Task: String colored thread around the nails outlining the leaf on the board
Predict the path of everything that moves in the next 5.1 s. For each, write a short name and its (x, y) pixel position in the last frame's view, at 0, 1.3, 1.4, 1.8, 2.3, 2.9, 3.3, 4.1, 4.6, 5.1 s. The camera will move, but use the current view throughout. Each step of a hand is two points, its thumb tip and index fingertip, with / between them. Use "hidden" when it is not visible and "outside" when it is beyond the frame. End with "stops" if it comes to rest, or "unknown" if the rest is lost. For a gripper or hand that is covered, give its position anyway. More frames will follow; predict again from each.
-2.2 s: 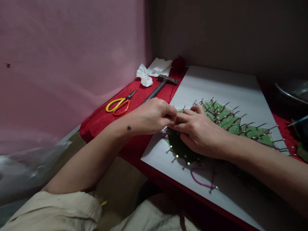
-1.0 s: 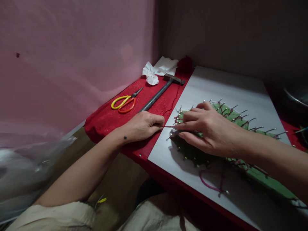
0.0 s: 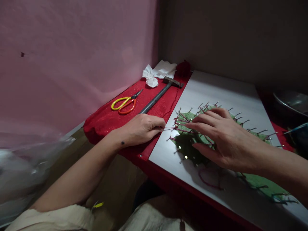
red thread: (169, 128) (196, 131) (196, 130) (189, 124) (179, 130) (176, 127) (175, 130) (174, 133) (173, 137) (174, 137)
left hand: (162, 130)/(162, 133) (185, 135)/(185, 138) (185, 132)/(185, 135) (185, 125)/(183, 129) (178, 133)/(173, 133) (174, 130)/(170, 129) (173, 131)/(169, 132) (170, 134)/(169, 137) (168, 136)/(169, 140) (167, 142)/(165, 145)
right hand: (194, 143)/(184, 132) (221, 140)/(210, 133) (232, 137)/(217, 126) (252, 130)/(236, 118) (231, 138)/(214, 135) (200, 136)/(183, 138) (196, 136)/(183, 138) (202, 136)/(183, 139) (203, 142)/(186, 141) (207, 144)/(192, 145)

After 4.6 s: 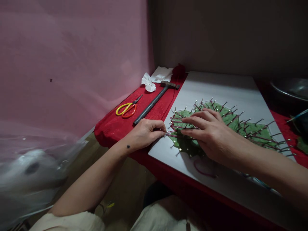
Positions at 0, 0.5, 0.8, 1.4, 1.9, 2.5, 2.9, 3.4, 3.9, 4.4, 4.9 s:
red thread: (169, 133) (170, 133) (179, 127) (162, 134) (162, 134) (161, 135) (162, 137) (166, 138) (174, 137) (180, 137) (178, 135)
left hand: (164, 133)/(165, 136) (163, 137)/(162, 141) (172, 130)/(170, 136) (160, 135)/(155, 138) (160, 135)/(157, 138) (157, 138)/(157, 140) (154, 143)/(155, 146) (157, 150)/(158, 154) (172, 145)/(175, 150) (176, 140)/(179, 146) (174, 140)/(176, 144)
right hand: (196, 135)/(181, 135) (199, 136)/(185, 138) (201, 136)/(188, 137) (173, 150)/(170, 138) (169, 149)/(166, 139) (168, 153)/(166, 139) (189, 157)/(181, 140) (193, 159)/(183, 144) (207, 136)/(193, 137) (209, 139)/(196, 139) (220, 137)/(204, 139)

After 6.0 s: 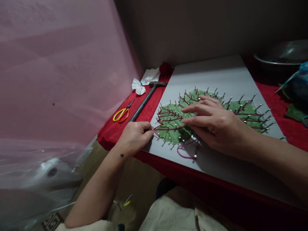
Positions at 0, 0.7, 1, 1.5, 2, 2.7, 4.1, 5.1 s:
red thread: (155, 130) (156, 131) (154, 131) (149, 130) (148, 129) (156, 143) (164, 119) (155, 130)
left hand: (151, 133)/(153, 136) (158, 142)/(159, 144) (157, 146)/(160, 145) (154, 148)/(157, 146) (155, 150)/(157, 149) (153, 149)/(156, 150) (170, 137)/(168, 140) (158, 151)/(164, 151)
right hand: (192, 122)/(182, 127) (190, 124)/(181, 129) (180, 130)/(169, 134) (174, 136)/(161, 140) unknown

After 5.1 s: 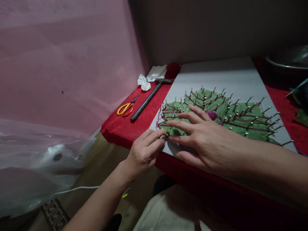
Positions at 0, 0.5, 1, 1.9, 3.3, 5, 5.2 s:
red thread: (159, 124) (158, 126) (157, 125) (156, 128) (162, 118) (157, 131) (157, 132)
left hand: (161, 145)/(167, 145) (162, 148)/(166, 147) (164, 150)/(164, 150) (166, 151)/(165, 157) (164, 131)/(163, 135) (161, 156)/(164, 160) (162, 156)/(166, 160)
right hand: (177, 151)/(172, 145) (172, 148)/(174, 148) (170, 147)/(169, 148) (171, 151)/(167, 151) (174, 128)/(177, 134) (181, 144)/(180, 149) (188, 145)/(178, 144)

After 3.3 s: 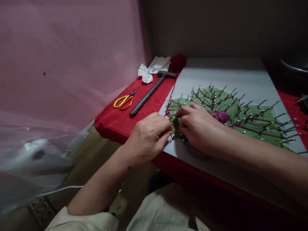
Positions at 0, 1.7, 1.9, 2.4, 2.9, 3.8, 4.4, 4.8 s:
red thread: (170, 116) (163, 130) (162, 131) (165, 131) (166, 131) (170, 130) (169, 129) (170, 132)
magenta yarn strand: hidden hidden (193, 152) (193, 152) (210, 152) (212, 148) (200, 145) (212, 144)
left hand: (172, 131)/(170, 135) (168, 160)/(170, 163) (169, 160)/(172, 163) (175, 160)/(176, 164) (175, 161)/(177, 164) (186, 163)/(185, 165) (185, 161)/(186, 166) (186, 162)/(189, 165)
right hand: (181, 127)/(184, 134) (190, 147)/(188, 151) (200, 149)/(187, 146) (212, 142)/(203, 136) (228, 136)/(224, 140) (205, 159)/(197, 160) (195, 156)/(192, 160) (224, 129)/(209, 130)

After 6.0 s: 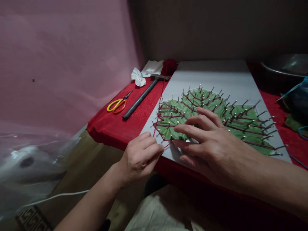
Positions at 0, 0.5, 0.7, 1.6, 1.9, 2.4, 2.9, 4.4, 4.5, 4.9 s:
red thread: (166, 145) (168, 147) (169, 147) (157, 127) (159, 113) (164, 100) (163, 101) (164, 125) (165, 125) (164, 128)
left hand: (161, 150)/(165, 153) (163, 158)/(162, 159) (164, 161)/(162, 160) (174, 160)/(170, 160) (172, 143)/(170, 145) (178, 129)/(176, 133) (178, 128)/(178, 131) (172, 159)/(174, 155) (172, 160)/(175, 155) (169, 157)/(173, 152)
right hand: (182, 152)/(176, 150) (177, 155)/(175, 148) (176, 159)/(179, 152) (172, 151)/(172, 154) (178, 144)/(177, 151) (184, 134)/(184, 140) (186, 130)/(186, 140) (187, 144)/(190, 147) (187, 147)/(189, 147) (199, 146)/(195, 150)

